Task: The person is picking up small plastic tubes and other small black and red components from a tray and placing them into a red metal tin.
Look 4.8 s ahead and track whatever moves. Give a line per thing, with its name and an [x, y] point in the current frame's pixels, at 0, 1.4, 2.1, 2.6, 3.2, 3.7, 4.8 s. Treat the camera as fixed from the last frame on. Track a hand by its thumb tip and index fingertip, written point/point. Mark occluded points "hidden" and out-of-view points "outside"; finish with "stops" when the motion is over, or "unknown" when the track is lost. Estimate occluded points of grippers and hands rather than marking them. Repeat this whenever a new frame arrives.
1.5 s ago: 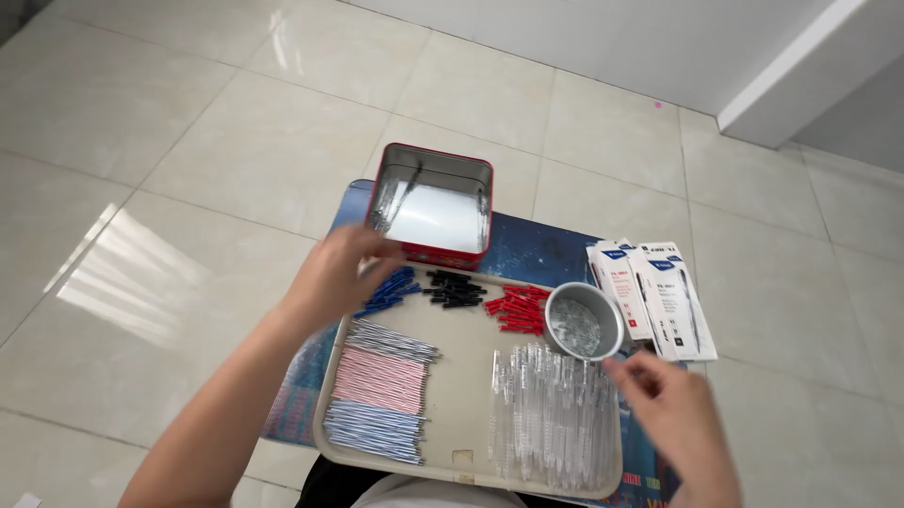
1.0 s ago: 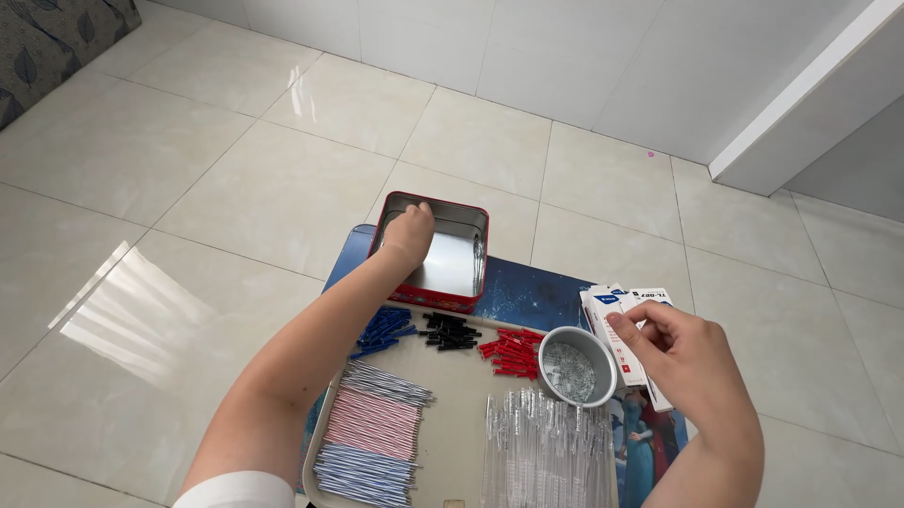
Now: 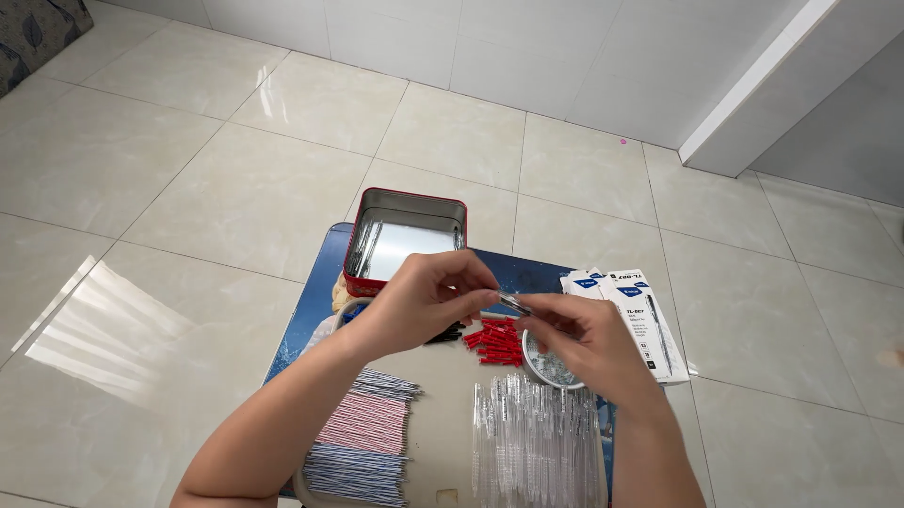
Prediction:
clear pen barrel: [514, 303] [519, 308] [513, 324] [505, 344] [529, 343] [562, 374] hidden
striped pen refill: hidden hidden hidden [459, 344] [479, 337] [470, 324] [417, 351]
left hand: [491, 302]/[497, 291] [492, 302]/[496, 298] [419, 316]/[420, 315] [462, 356]/[461, 340] [447, 337]/[455, 332] [436, 323]/[442, 323] [378, 346]/[382, 344]
right hand: [525, 328]/[512, 301] [523, 326]/[515, 309] [522, 337]/[517, 322] [519, 352]/[512, 343] [538, 356]/[529, 341] [558, 400]/[560, 354] [565, 352]/[559, 347]

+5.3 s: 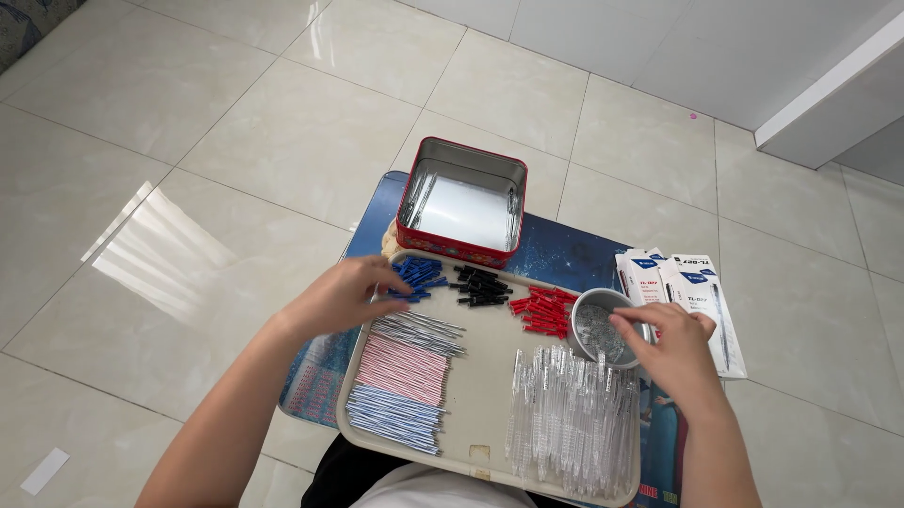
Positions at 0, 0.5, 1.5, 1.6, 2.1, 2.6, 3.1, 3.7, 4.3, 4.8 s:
clear pen barrel: [422, 199] [456, 225] [554, 301] [557, 303] [561, 312] [567, 312] [576, 304] [577, 305] [555, 316] [560, 324]
black pen clicker: hidden hidden hidden hidden hidden hidden [525, 279] [485, 282] hidden hidden
left hand: [403, 307]/[412, 294] [425, 211]/[427, 213] [521, 296]/[534, 285] [524, 296]/[535, 284] [532, 310]/[540, 294] [531, 298]/[528, 295] [506, 254]/[499, 273] [470, 283]/[480, 282] [514, 319]/[522, 315] [507, 319]/[514, 319]
right hand: [612, 319]/[613, 314] [611, 295]/[609, 294] [566, 315]/[561, 301] [567, 321]/[564, 303] [570, 324]/[564, 308] [567, 322]/[561, 307] [579, 318]/[569, 306] [580, 313]/[571, 304] [572, 324]/[565, 315] [580, 333]/[573, 323]

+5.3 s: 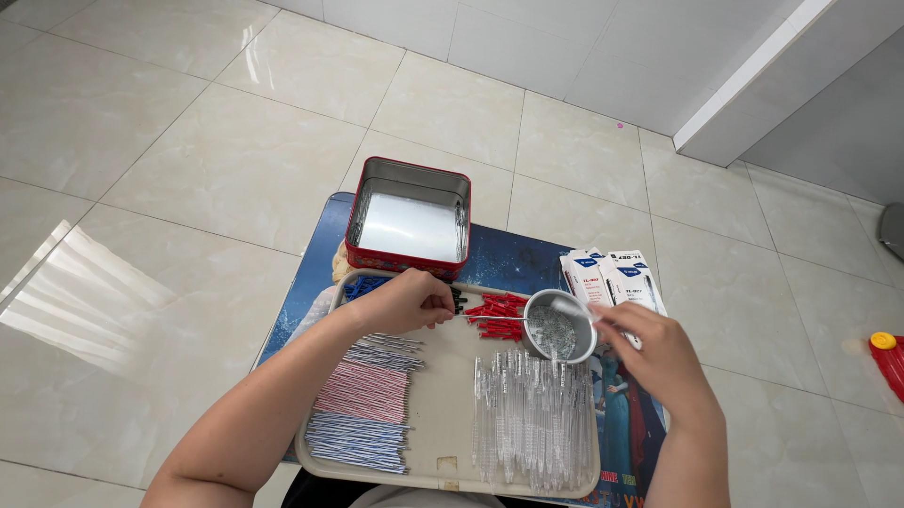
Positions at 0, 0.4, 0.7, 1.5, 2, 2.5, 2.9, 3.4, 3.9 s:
clear pen barrel: [579, 312] [558, 318] [573, 309] [595, 374] [589, 395] hidden hidden hidden hidden
striped pen refill: [492, 317] [499, 321] [486, 312] [388, 339] [394, 341] hidden hidden hidden hidden
left hand: [451, 317]/[448, 322] [454, 324]/[461, 325] [444, 312]/[446, 314] [355, 343]/[356, 338] [379, 350]/[378, 340] [379, 235]/[368, 230] [386, 235]/[386, 232] [381, 235]/[381, 235] [472, 276]/[482, 271]
right hand: [598, 334]/[589, 305] [546, 338]/[543, 324] [567, 323]/[562, 328] [595, 398]/[593, 417] [580, 413]/[589, 438] [601, 376]/[610, 394] [613, 271]/[615, 288] [628, 247]/[625, 269] [555, 283]/[550, 253]

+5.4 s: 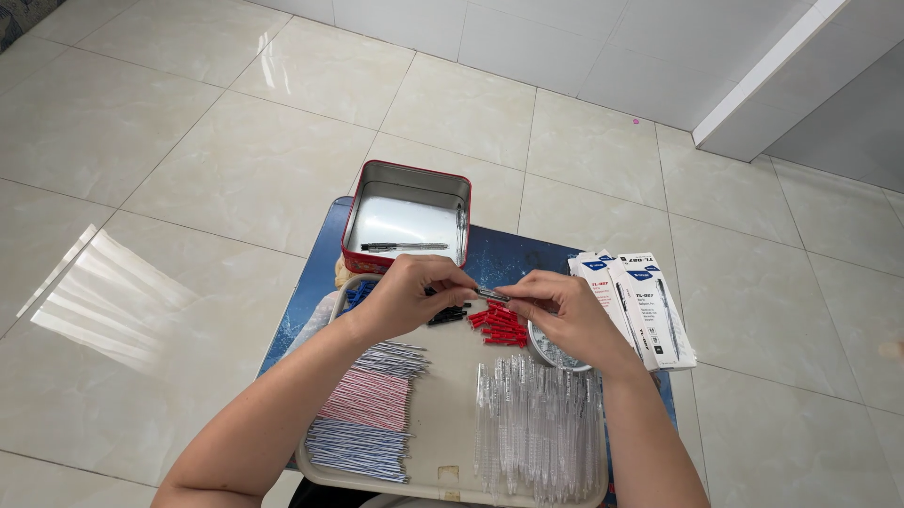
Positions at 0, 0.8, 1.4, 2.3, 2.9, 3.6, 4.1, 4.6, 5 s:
clear pen barrel: [497, 296] [532, 294] [557, 291] [504, 335] [520, 327] [604, 374] [583, 398] hidden hidden
striped pen refill: hidden hidden hidden [470, 337] [483, 330] [403, 332] [391, 344] hidden hidden
black pen clicker: hidden [457, 253] [437, 306] hidden hidden hidden hidden hidden hidden
left hand: [470, 291]/[475, 288] [433, 244]/[432, 277] [427, 316]/[434, 308] [454, 338]/[470, 342] [453, 334]/[466, 340] [392, 326]/[397, 331] [371, 346]/[378, 337] [396, 256]/[402, 253] [384, 248]/[381, 242]
right hand: [509, 305]/[495, 288] [537, 303]/[523, 291] [567, 304]/[554, 292] [525, 345]/[513, 328] [518, 338]/[513, 345] [602, 395]/[602, 414] [571, 406]/[589, 442] [581, 399]/[601, 423] [599, 300]/[611, 319]

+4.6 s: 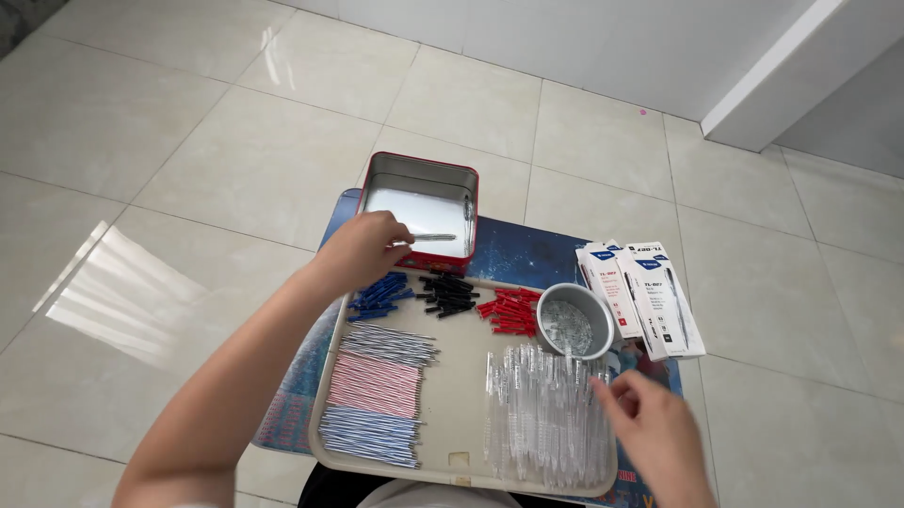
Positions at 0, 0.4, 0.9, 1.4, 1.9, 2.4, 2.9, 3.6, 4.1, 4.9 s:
clear pen barrel: [421, 237] [420, 235] [527, 286] [568, 285] [571, 292] [572, 308] [569, 304] [580, 291] [578, 279] [523, 317]
left hand: [405, 246]/[411, 244] [392, 240]/[389, 233] [499, 293]/[506, 290] [523, 276]/[539, 265] [519, 281]/[537, 272] [517, 311]/[533, 296] [530, 296]/[510, 299] [503, 235]/[462, 263] [490, 260]/[495, 252] [500, 306]/[519, 311]
right hand: [590, 387]/[610, 411] [608, 288]/[620, 307] [531, 302]/[544, 292] [571, 301]/[556, 281] [565, 309]/[552, 284] [567, 323]/[549, 304] [570, 326]/[557, 294] [577, 309]/[563, 287] [580, 297]/[562, 282] [528, 329]/[518, 311]

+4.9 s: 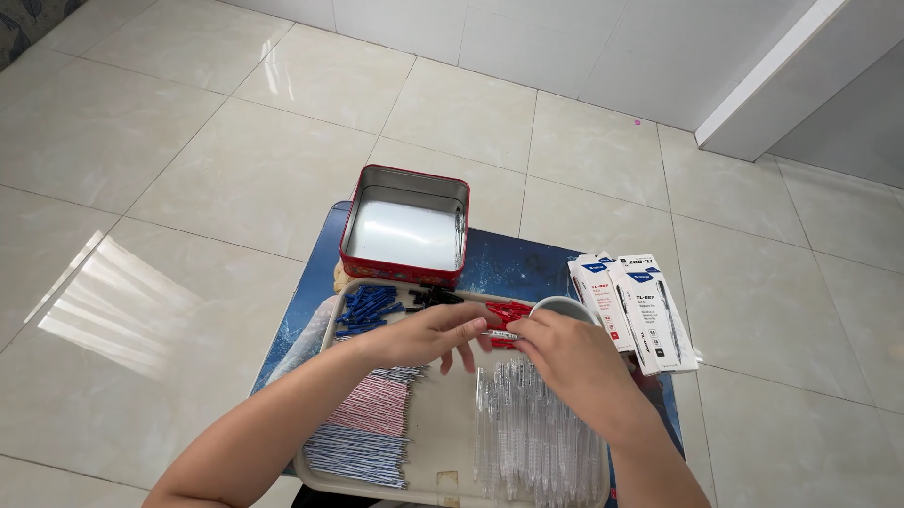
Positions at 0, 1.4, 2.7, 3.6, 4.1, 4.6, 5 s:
clear pen barrel: [508, 336] [587, 326] [592, 403] hidden hidden hidden hidden
clear pen barrel: [459, 229] [459, 229] [459, 229] [445, 223] [511, 280] [544, 293] [543, 292]
striped pen refill: hidden [483, 316] [386, 347] hidden hidden hidden hidden
left hand: [485, 324]/[506, 327] [444, 317]/[454, 328] [374, 348]/[378, 328] [452, 234]/[435, 232] [527, 309]/[527, 295] [516, 291]/[527, 276] [516, 289]/[522, 284]
right hand: [515, 347]/[505, 328] [564, 337]/[575, 349] [586, 411]/[595, 459] [659, 278]/[661, 303] [528, 320]/[519, 283] [559, 316]/[550, 294] [558, 310]/[548, 292]

